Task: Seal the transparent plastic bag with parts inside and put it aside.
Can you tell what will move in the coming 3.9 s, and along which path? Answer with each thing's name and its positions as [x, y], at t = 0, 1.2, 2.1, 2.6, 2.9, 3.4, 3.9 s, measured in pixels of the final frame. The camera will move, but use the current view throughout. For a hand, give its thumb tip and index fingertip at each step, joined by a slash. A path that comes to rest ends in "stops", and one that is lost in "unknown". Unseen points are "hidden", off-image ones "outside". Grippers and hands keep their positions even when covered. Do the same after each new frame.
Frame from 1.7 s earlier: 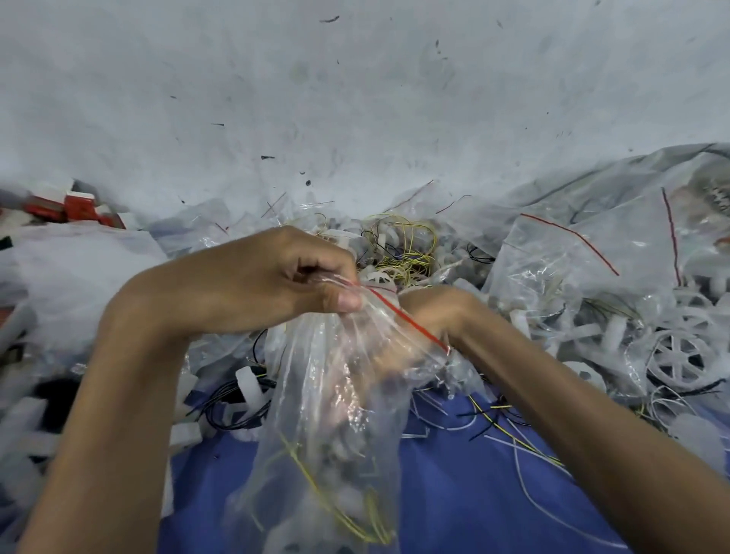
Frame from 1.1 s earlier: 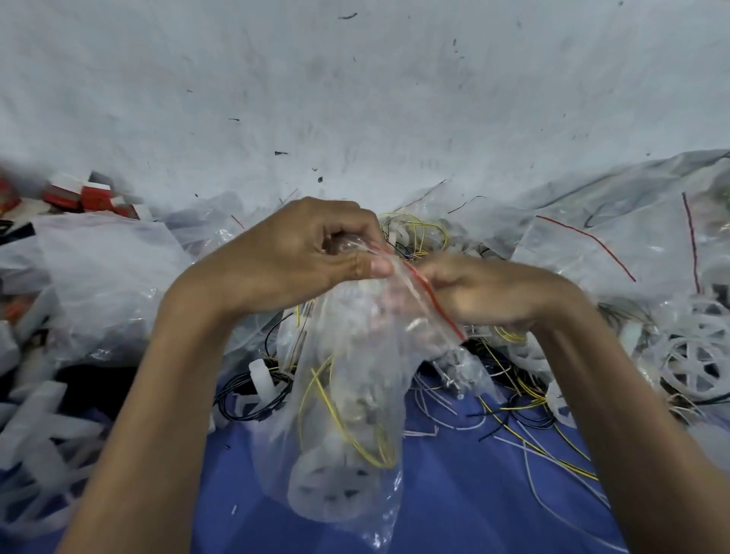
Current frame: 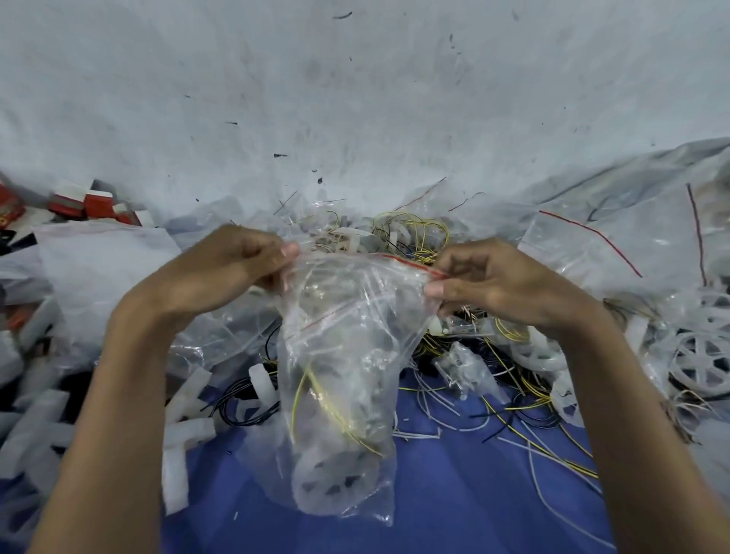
filled clear zip bag with parts: [344, 383] [374, 336] [364, 373] [366, 379] [372, 378] stops
left hand: [315, 245]/[294, 288] [303, 222]/[303, 227] [308, 252]/[307, 254] [329, 263]/[328, 266] [325, 262]/[321, 265] [352, 273]/[353, 270] [361, 279]/[361, 274]
right hand: [428, 290]/[428, 294] [474, 243]/[481, 253] [449, 280]/[452, 281] [427, 299]/[434, 302] [438, 278]/[448, 288] [422, 287]/[421, 289] [404, 286]/[404, 288]

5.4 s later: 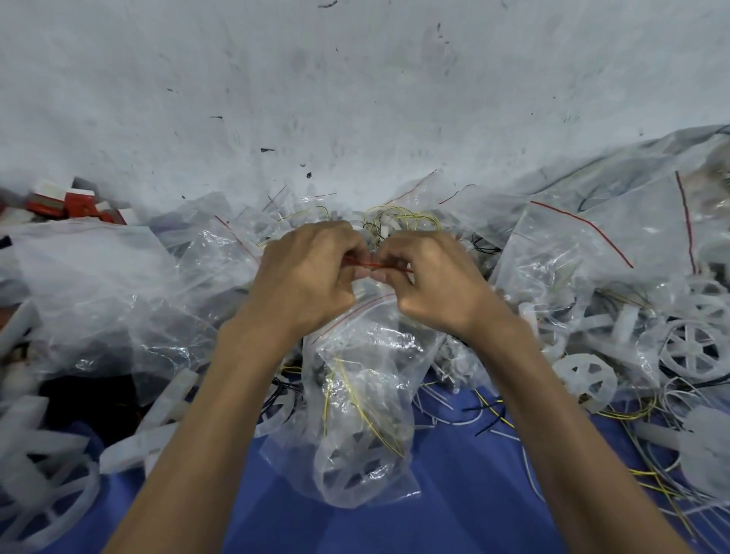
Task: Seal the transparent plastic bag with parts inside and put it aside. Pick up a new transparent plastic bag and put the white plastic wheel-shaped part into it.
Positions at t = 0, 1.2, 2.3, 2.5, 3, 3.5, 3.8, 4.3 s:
filled clear zip bag with parts: [365, 383] [364, 382] [357, 384] [363, 377] [369, 352] [411, 271] [614, 157] [584, 235]
left hand: [364, 267]/[367, 263] [324, 273]/[343, 265] [303, 283]/[304, 275] [313, 270]/[308, 258] [354, 276]/[356, 276] [332, 207]/[309, 204] [322, 238]/[311, 232] [353, 280]/[354, 281]
right hand: [379, 270]/[377, 273] [409, 274]/[397, 272] [423, 272]/[420, 274] [425, 264]/[424, 271] [402, 288]/[398, 271] [406, 272]/[414, 269] [603, 160]/[632, 151] [524, 244]/[537, 210]

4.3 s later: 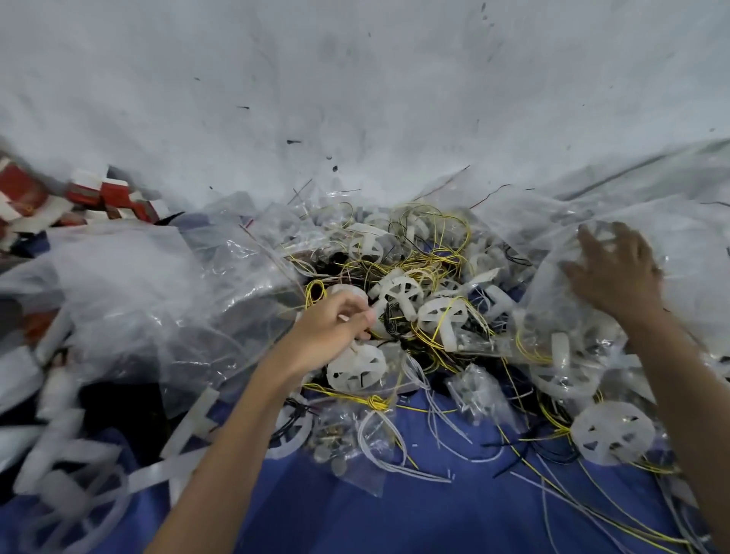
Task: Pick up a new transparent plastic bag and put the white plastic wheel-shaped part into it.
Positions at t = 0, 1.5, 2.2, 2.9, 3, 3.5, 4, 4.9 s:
filled clear zip bag with parts: [633, 268] [659, 289] stops
clear zip bag with red strip: [226, 311] [344, 388] [373, 441] [380, 504] [383, 485] [385, 489] [350, 520] [340, 483]
white plastic wheel: [357, 368] [357, 368] [357, 368] [357, 368] [357, 368] [357, 368] [357, 368] [405, 349]
left hand: [376, 309]/[377, 309] [361, 453]/[352, 458] [347, 473]/[338, 424] [316, 448]/[306, 404] [300, 426]/[290, 394] [303, 442]/[295, 413] [233, 414]/[252, 414] [336, 481]/[336, 483]
right hand: [562, 266]/[581, 229] [405, 371]/[393, 349] [437, 436]/[441, 401] [435, 448]/[408, 440] [460, 424]/[424, 424] [448, 489]/[414, 459] [431, 523]/[382, 455] [421, 319]/[424, 325]

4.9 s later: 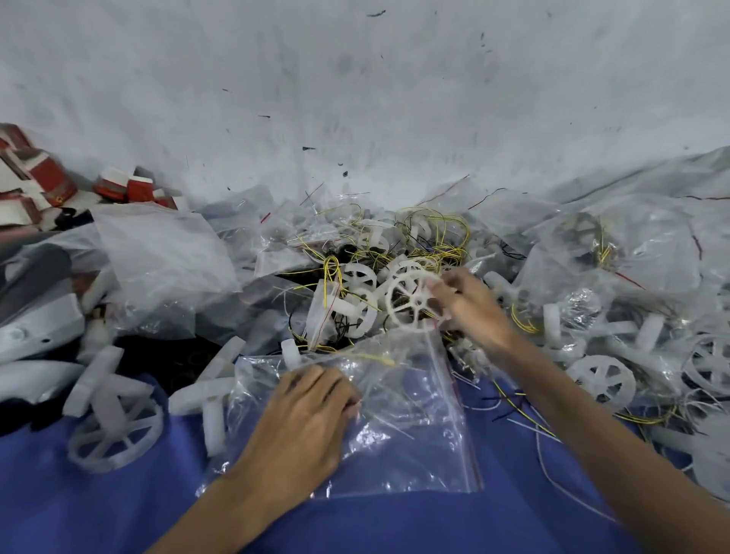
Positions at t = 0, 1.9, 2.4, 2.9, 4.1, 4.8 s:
clear zip bag with red strip: [354, 417] [318, 405] [335, 432] [322, 428] [310, 422] [313, 421]
white plastic wheel: [414, 300] hidden hidden [249, 455] stops
left hand: [353, 405]/[351, 412] [391, 378]/[400, 359] [424, 408]/[429, 397] [409, 396]/[415, 387] [373, 373]/[376, 360] [359, 366]/[369, 364]
right hand: [428, 280]/[430, 286] [380, 389]/[366, 373] unknown

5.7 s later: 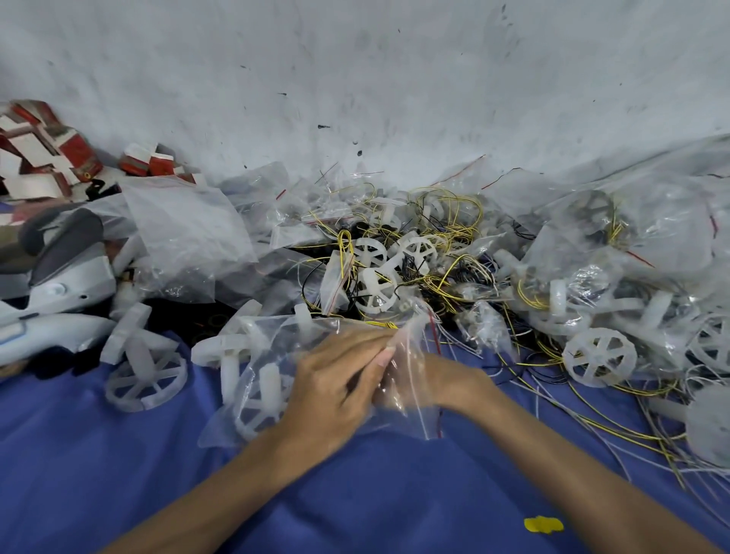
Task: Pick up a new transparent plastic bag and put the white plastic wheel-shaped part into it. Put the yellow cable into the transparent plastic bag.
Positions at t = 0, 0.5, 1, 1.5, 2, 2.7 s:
clear zip bag with red strip: [325, 379] [334, 389] [322, 426] [309, 407] [307, 402] [311, 396]
white plastic wheel: hidden hidden [283, 405] [288, 383] stops
yellow cable bundle: [370, 321] [370, 321] [370, 321] [370, 321] [434, 281] [496, 240]
left hand: [385, 338]/[397, 329] [415, 363]/[424, 358] [424, 376]/[438, 364] [391, 349]/[399, 351] [386, 346]/[393, 352] [373, 334]/[381, 348]

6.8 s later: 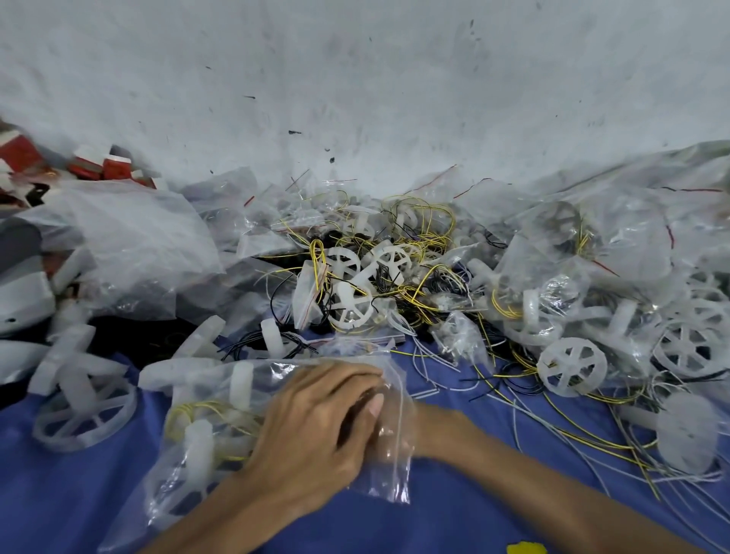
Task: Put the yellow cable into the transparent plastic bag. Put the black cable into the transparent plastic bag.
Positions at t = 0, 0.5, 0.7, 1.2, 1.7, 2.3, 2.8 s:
clear zip bag with red strip: [268, 440] [260, 427] [261, 425] [260, 424] [265, 418] [276, 408] [328, 367]
white plastic wheel: [186, 480] [186, 480] [186, 480] [186, 480] [186, 480] [186, 480] [274, 440]
white plastic wheel: [232, 414] [232, 414] [232, 414] [232, 414] [232, 414] [232, 414] [311, 388]
yellow cable bundle: [214, 425] [220, 417] [220, 417] [220, 417] [220, 417] [220, 417] [338, 382]
small black cable bundle: [424, 331] [424, 331] [423, 332] [433, 340] [440, 316] [421, 316] [386, 292]
left hand: [377, 393]/[387, 381] [346, 372]/[352, 383] [346, 372]/[355, 381] [343, 372]/[354, 379] [337, 358]/[358, 367] [312, 335]/[335, 343] [365, 242]/[387, 258]
right hand: [362, 431]/[366, 437] [440, 317]/[418, 310] [427, 327]/[416, 319] [433, 343]/[421, 336] [439, 318]/[429, 307] [422, 322]/[416, 308] [395, 305]/[389, 288]

